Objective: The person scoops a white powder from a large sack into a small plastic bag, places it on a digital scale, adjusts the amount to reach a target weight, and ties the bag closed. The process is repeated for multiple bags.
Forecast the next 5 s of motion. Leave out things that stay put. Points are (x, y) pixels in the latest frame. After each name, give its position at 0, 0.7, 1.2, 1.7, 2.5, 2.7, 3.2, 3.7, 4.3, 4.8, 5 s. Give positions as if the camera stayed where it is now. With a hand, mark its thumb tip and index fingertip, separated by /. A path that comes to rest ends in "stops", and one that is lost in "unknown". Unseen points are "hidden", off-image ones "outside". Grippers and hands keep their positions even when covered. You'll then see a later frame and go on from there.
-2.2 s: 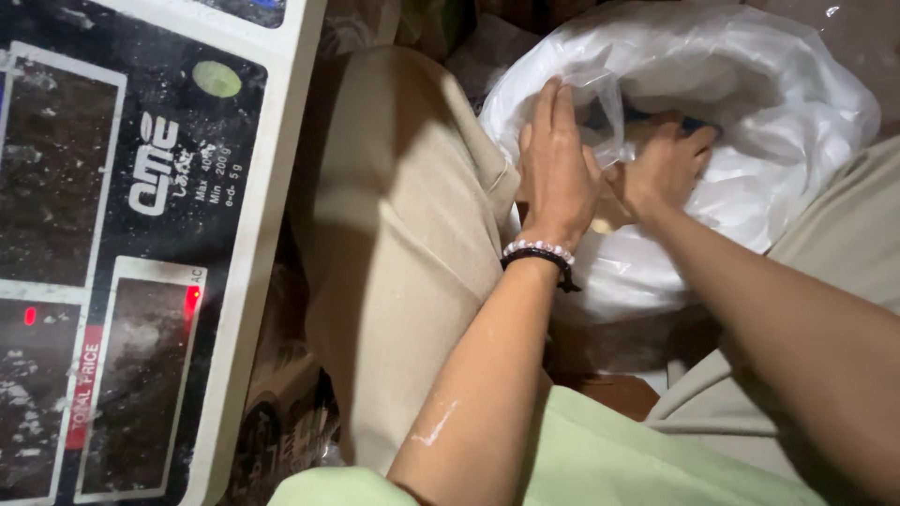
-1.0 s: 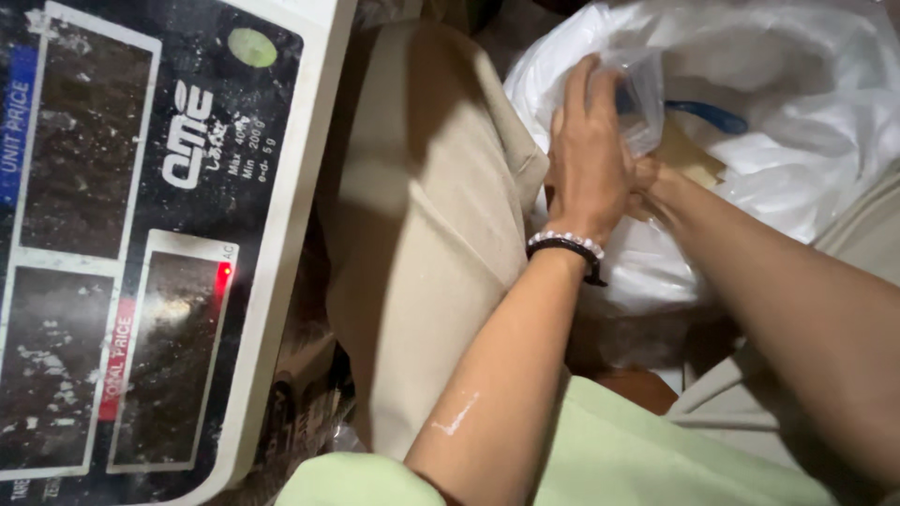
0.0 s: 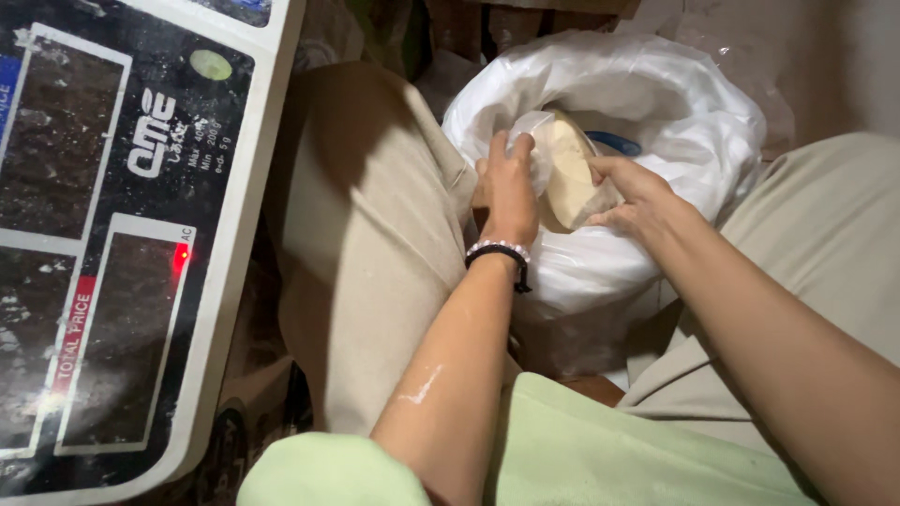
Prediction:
small clear plastic bag: (532, 152) (526, 163) (537, 171) (538, 173) (538, 174) (538, 173) (538, 170) (537, 171) (537, 167) (540, 152) (543, 151)
clear plastic scoop: (574, 176) (599, 137) (610, 157) (613, 177) (607, 168) (603, 167) (593, 161) (586, 154) (588, 146) (589, 126) (592, 124)
left hand: (522, 170)/(534, 137) (508, 174)/(519, 150) (520, 183)/(531, 148) (523, 176)/(540, 147) (527, 178)/(537, 143) (525, 176)/(532, 141) (522, 177)/(530, 142) (523, 177)/(533, 141) (524, 175)/(529, 142) stops
right hand: (589, 167)/(586, 169) (655, 157)/(661, 137) (667, 147)/(659, 133) (634, 166)/(655, 132) (617, 155)/(651, 123) (610, 157)/(638, 119) (604, 150)/(640, 112) (595, 143)/(635, 106) (593, 139)/(626, 95) (568, 138)/(602, 89) (571, 139)/(606, 92)

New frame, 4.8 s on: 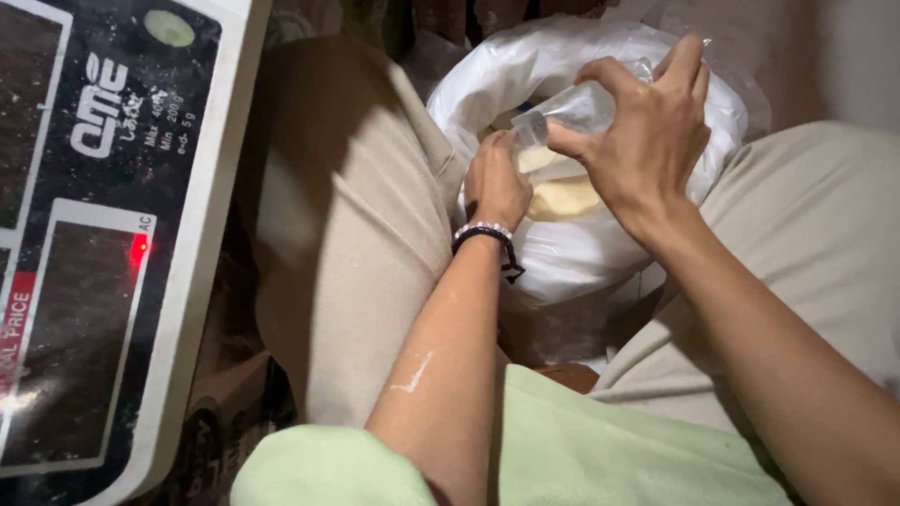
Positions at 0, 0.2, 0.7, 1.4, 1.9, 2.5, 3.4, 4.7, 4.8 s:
small clear plastic bag: (527, 146) (531, 145) (511, 164) (513, 152) (512, 155) (515, 156) (506, 153) (505, 175) (504, 175)
clear plastic scoop: (577, 119) (579, 117) (575, 143) (558, 162) (540, 206) (543, 204) (571, 153) stops
left hand: (513, 168)/(516, 132) (512, 166)/(513, 132) (495, 162)/(491, 135) (508, 170)/(510, 157) (512, 178)/(506, 157) (501, 167)/(496, 143) (499, 168)/(490, 143) (522, 175)/(506, 159) (522, 174)/(506, 163)
right hand: (556, 131)/(589, 83) (558, 132)/(593, 86) (577, 181)/(561, 119) (569, 189)/(544, 145) (543, 225)/(540, 190) (539, 211)/(542, 192) (611, 141)/(622, 145) (601, 133)/(604, 104) (596, 135)/(603, 107)

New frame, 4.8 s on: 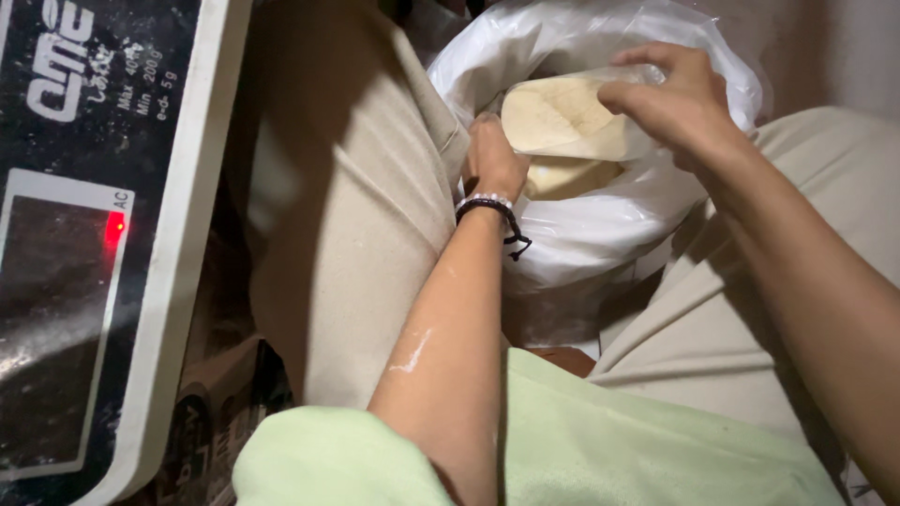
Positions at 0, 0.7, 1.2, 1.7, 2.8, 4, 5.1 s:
small clear plastic bag: (506, 143) (512, 127) (515, 129) (516, 130) (516, 133) (519, 146) (519, 157)
clear plastic scoop: (579, 115) (569, 113) (567, 111) (566, 108) (608, 94) (565, 174) (565, 174)
left hand: (525, 143)/(509, 131) (513, 149)/(503, 110) (515, 150)/(506, 110) (515, 150)/(504, 116) (510, 151)/(502, 125) (496, 162)/(478, 144) (492, 159)/(495, 147)
right hand: (613, 100)/(621, 69) (576, 102)/(606, 53) (577, 104)/(606, 47) (573, 102)/(600, 45) (585, 135)/(611, 74) (554, 132)/(566, 127) (541, 149)/(552, 163)

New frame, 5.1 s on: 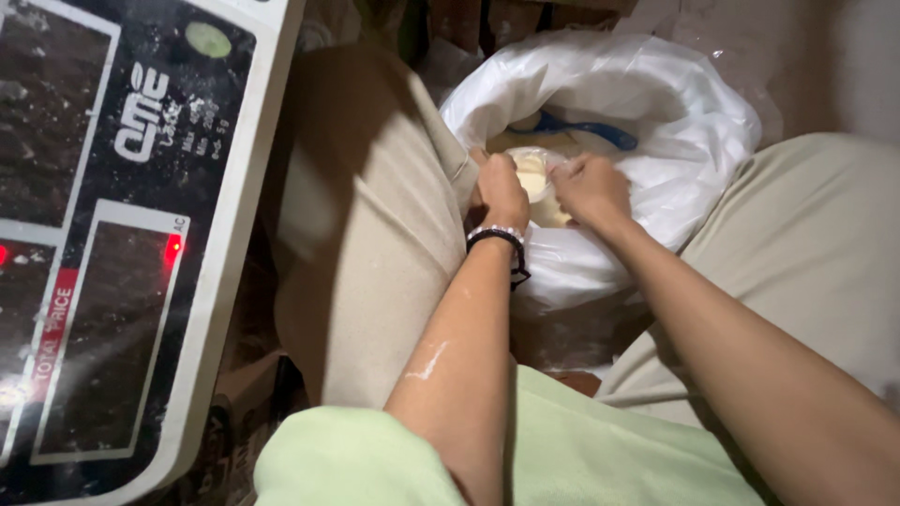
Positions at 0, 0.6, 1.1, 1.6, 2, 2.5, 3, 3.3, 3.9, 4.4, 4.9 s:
small clear plastic bag: (532, 174) (532, 181) (550, 157) (545, 170) (549, 149) (545, 144) (543, 156) (539, 155) (543, 147) stops
clear plastic scoop: (577, 192) (577, 192) (577, 192) (577, 192) (577, 192) (577, 192) (577, 192) (577, 192) (569, 185) (570, 183) (554, 201)
left hand: (506, 177)/(508, 165) (507, 184)/(510, 160) (519, 151)/(531, 141) (517, 169)/(525, 151) (519, 147)/(528, 144) (524, 132)/(517, 132) (517, 156)/(519, 142) (510, 153)/(517, 138) (518, 160)/(524, 137) stops
right hand: (553, 167)/(564, 180) (558, 176)/(555, 189) (574, 142)/(592, 154) (554, 154)/(566, 160) (563, 119)/(572, 126) (559, 112)/(565, 116) (565, 140)/(572, 142) (569, 117)/(572, 122) (584, 201)/(580, 126) (591, 177)/(562, 110) (545, 221)/(560, 174)

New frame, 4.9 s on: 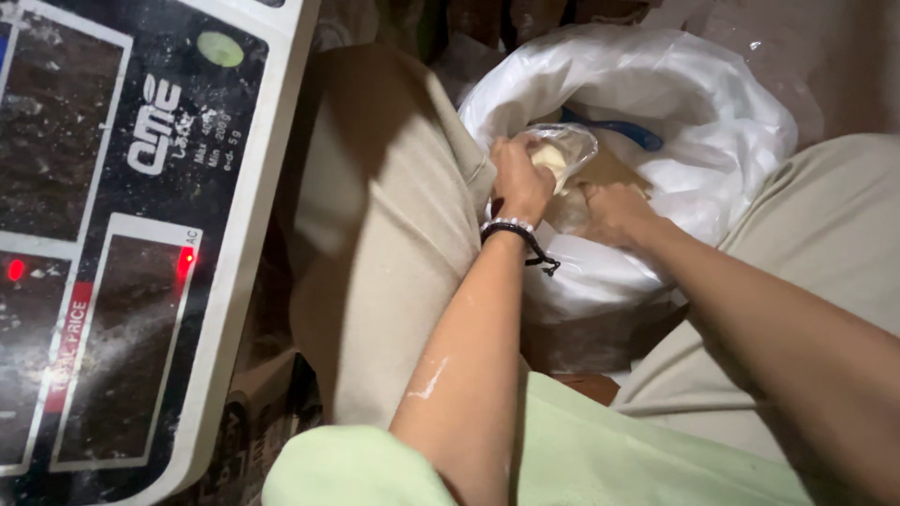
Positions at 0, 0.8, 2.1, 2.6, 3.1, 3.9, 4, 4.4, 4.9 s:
small clear plastic bag: (558, 153) (544, 151) (541, 146) (539, 144) (547, 146) (554, 151) (554, 152) (556, 164) (555, 159)
clear plastic scoop: (570, 211) (617, 160) (593, 116) (591, 102) (601, 97) (584, 209) stops
left hand: (533, 168)/(537, 141) (535, 157)/(529, 137) (530, 154)/(526, 109) (529, 155)/(529, 115) (533, 156)/(528, 118) (536, 156)/(523, 128) (536, 156)/(518, 124) (533, 157)/(524, 158) (523, 139)/(516, 117)
right hand: (561, 231)/(576, 183) (658, 124)/(674, 94) (616, 91)/outside (605, 99)/outside (615, 96)/(668, 6) (599, 120)/(597, 126) (591, 105)/(594, 120) (571, 143)/(577, 151) (587, 129)/(598, 138)

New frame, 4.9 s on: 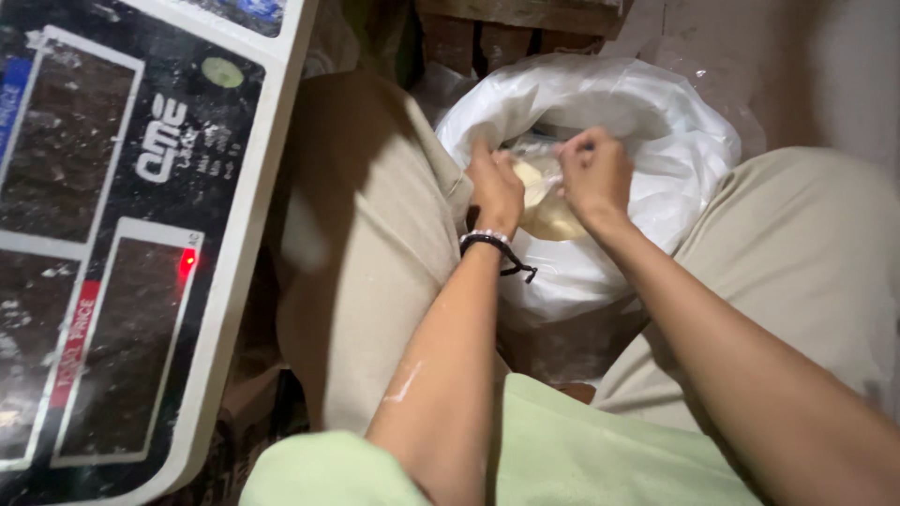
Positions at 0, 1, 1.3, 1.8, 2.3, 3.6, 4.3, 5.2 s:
small clear plastic bag: (532, 171) (534, 174) (532, 174) (539, 181) (534, 178) (589, 201) (611, 185) hidden
left hand: (501, 153)/(494, 132) (497, 162)/(489, 149) (501, 164)/(487, 157) (501, 158)/(506, 161) (509, 159)/(497, 169) (556, 129)/(545, 182) outside/(553, 164) unknown
right hand: (560, 144)/(570, 152) (573, 155)/(579, 157) (560, 156)/(570, 152) (570, 148)/(583, 156) (549, 164)/(562, 173) (637, 128)/(636, 197) outside/(768, 140) unknown

